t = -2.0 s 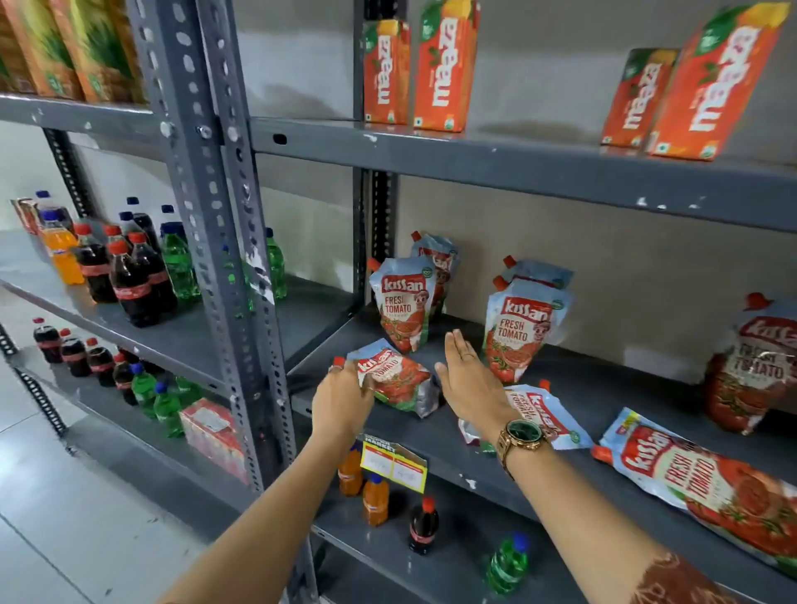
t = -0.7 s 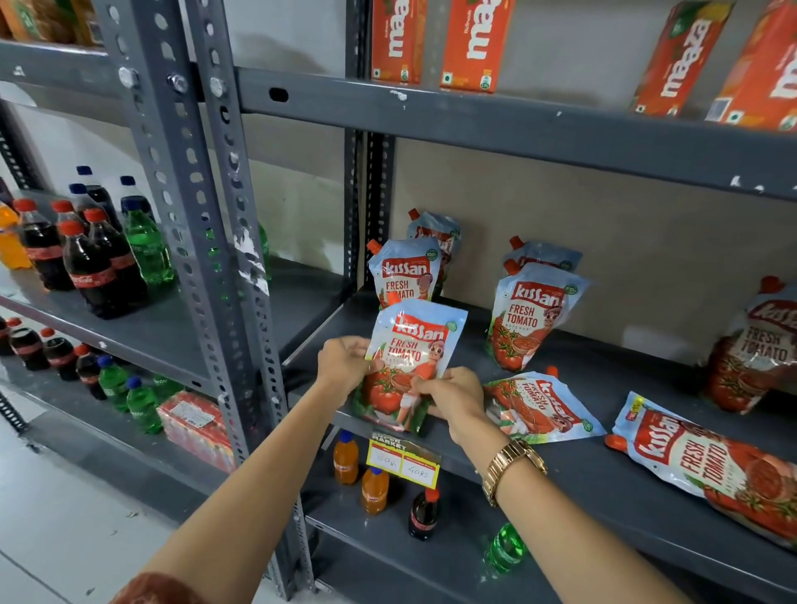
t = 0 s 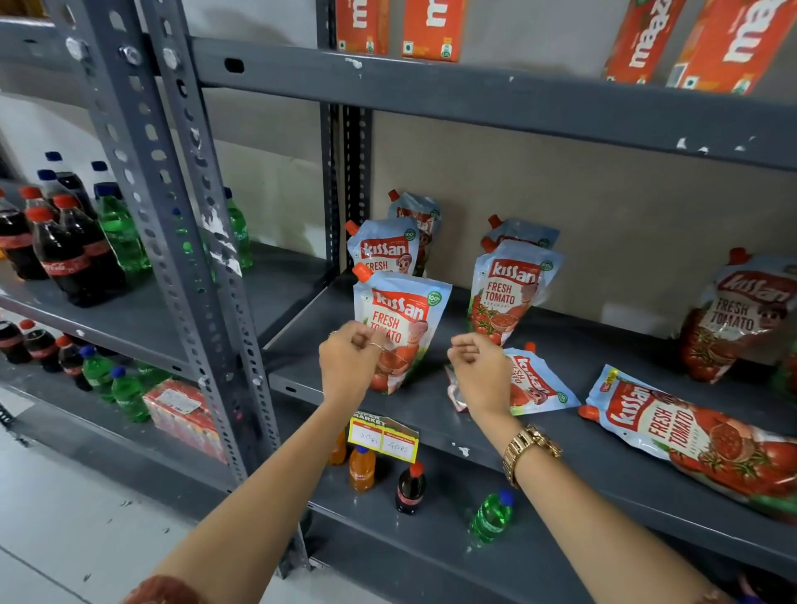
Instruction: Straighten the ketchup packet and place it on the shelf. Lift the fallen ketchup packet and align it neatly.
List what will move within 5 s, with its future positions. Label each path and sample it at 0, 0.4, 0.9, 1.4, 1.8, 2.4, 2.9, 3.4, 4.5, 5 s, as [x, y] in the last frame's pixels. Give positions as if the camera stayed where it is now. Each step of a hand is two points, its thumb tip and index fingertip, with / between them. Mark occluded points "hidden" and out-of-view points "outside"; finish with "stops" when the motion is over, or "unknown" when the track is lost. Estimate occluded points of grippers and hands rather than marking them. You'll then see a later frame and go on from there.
small Kissan ketchup pouch: [528, 384] [507, 381] [509, 409] [510, 357] [518, 365] stops
large Kissan ketchup pouch: [691, 435] [691, 435] [691, 435] [691, 435] [691, 435] [691, 435] [675, 435] [693, 456] [710, 421] [750, 431]
left hand: [383, 329]/[376, 337] [475, 365]/[464, 354] [511, 407]/[485, 402] [494, 398]/[482, 362] [500, 391]/[489, 363] [574, 417]/[584, 435] [723, 464]/[692, 467] [690, 460]/[673, 469] [673, 429]/[660, 401] [728, 432]/[694, 400]
right hand: [455, 349]/[454, 341] [518, 394]/[521, 397] [528, 416]/[534, 421] [533, 389]/[556, 373] [534, 400]/[553, 381] [682, 406]/[663, 393] [765, 429]/[752, 419] [749, 456]/[753, 468] [742, 454]/[742, 416] outside

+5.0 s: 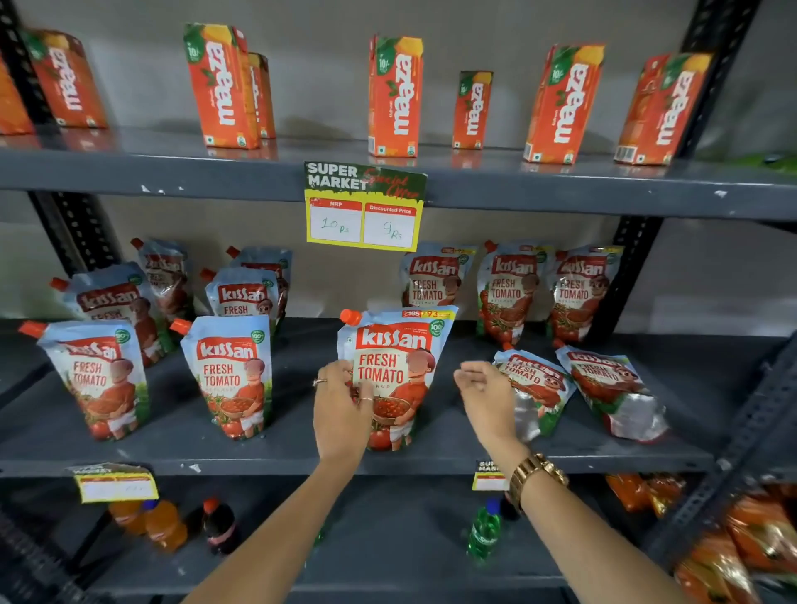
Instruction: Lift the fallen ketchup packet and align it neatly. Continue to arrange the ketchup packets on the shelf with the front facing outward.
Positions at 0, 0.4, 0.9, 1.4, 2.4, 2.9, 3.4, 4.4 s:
large Kissan ketchup pouch: [536, 391] [536, 391] [525, 393] [527, 406] [553, 362] stops
large Kissan ketchup pouch: [613, 391] [613, 391] [613, 391] [613, 391] [613, 391] [603, 392] [601, 398] [657, 367]
left hand: [367, 381]/[347, 364] [436, 375]/[433, 368] [505, 378]/[487, 391] [520, 421]/[511, 412] [539, 383]/[538, 386] [614, 386]/[594, 381] [611, 396]/[596, 394] [664, 388]/[637, 376]
right hand: [460, 372]/[463, 367] [534, 379]/[529, 373] [535, 393]/[551, 394] [542, 422]/[534, 407] [620, 369]/[609, 354] [632, 386]/[640, 382] [631, 401]/[624, 394] [681, 386]/[670, 386]

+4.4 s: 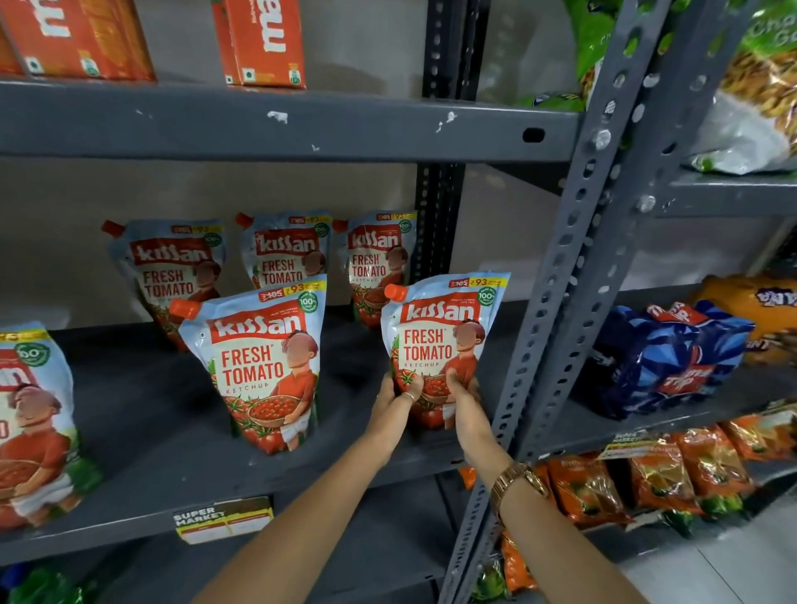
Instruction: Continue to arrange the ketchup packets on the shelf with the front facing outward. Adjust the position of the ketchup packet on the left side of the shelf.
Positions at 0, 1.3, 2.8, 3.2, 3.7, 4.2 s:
large Kissan ketchup pouch: [31, 430] [31, 430] [31, 430] [6, 424] [60, 408] [105, 399]
large Kissan ketchup pouch: [438, 349] [411, 362] stops
left hand: [422, 378]/[409, 364] [268, 396]/[247, 395] [1, 462]/outside outside [29, 442]/[32, 433] [63, 443]/[64, 430]
right hand: [446, 371]/[449, 369] [336, 406]/[340, 386] [171, 429]/[170, 414] [47, 459]/[98, 405] [83, 442]/[107, 426] [116, 440]/[143, 420]

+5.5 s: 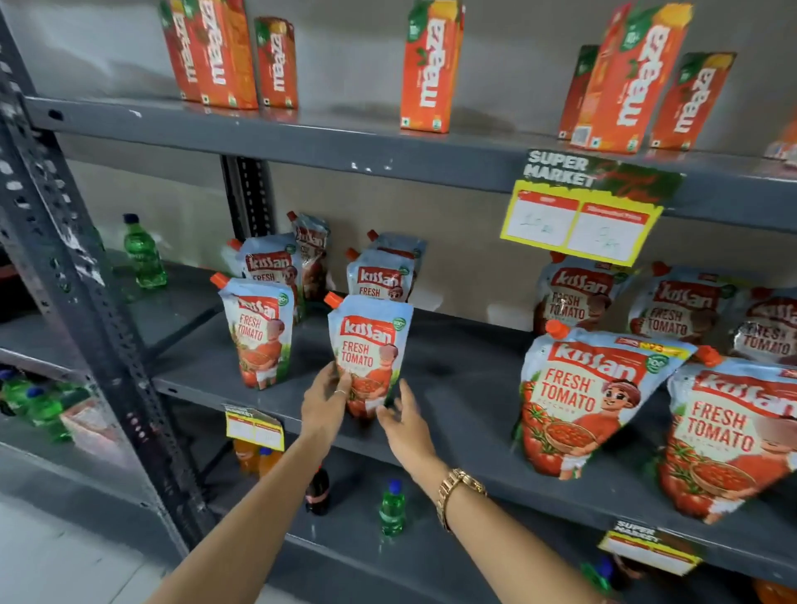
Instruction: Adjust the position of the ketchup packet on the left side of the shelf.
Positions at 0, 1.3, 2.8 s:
small Kissan ketchup pouch: [258, 330] [258, 330] [228, 324]
small Kissan ketchup pouch: [367, 354] [331, 344] [331, 344]
left hand: [348, 374]/[336, 361] [251, 349]/[249, 351] [218, 348]/[203, 332]
right hand: [374, 403]/[397, 378] [302, 379]/[298, 371] [255, 390]/[261, 350]

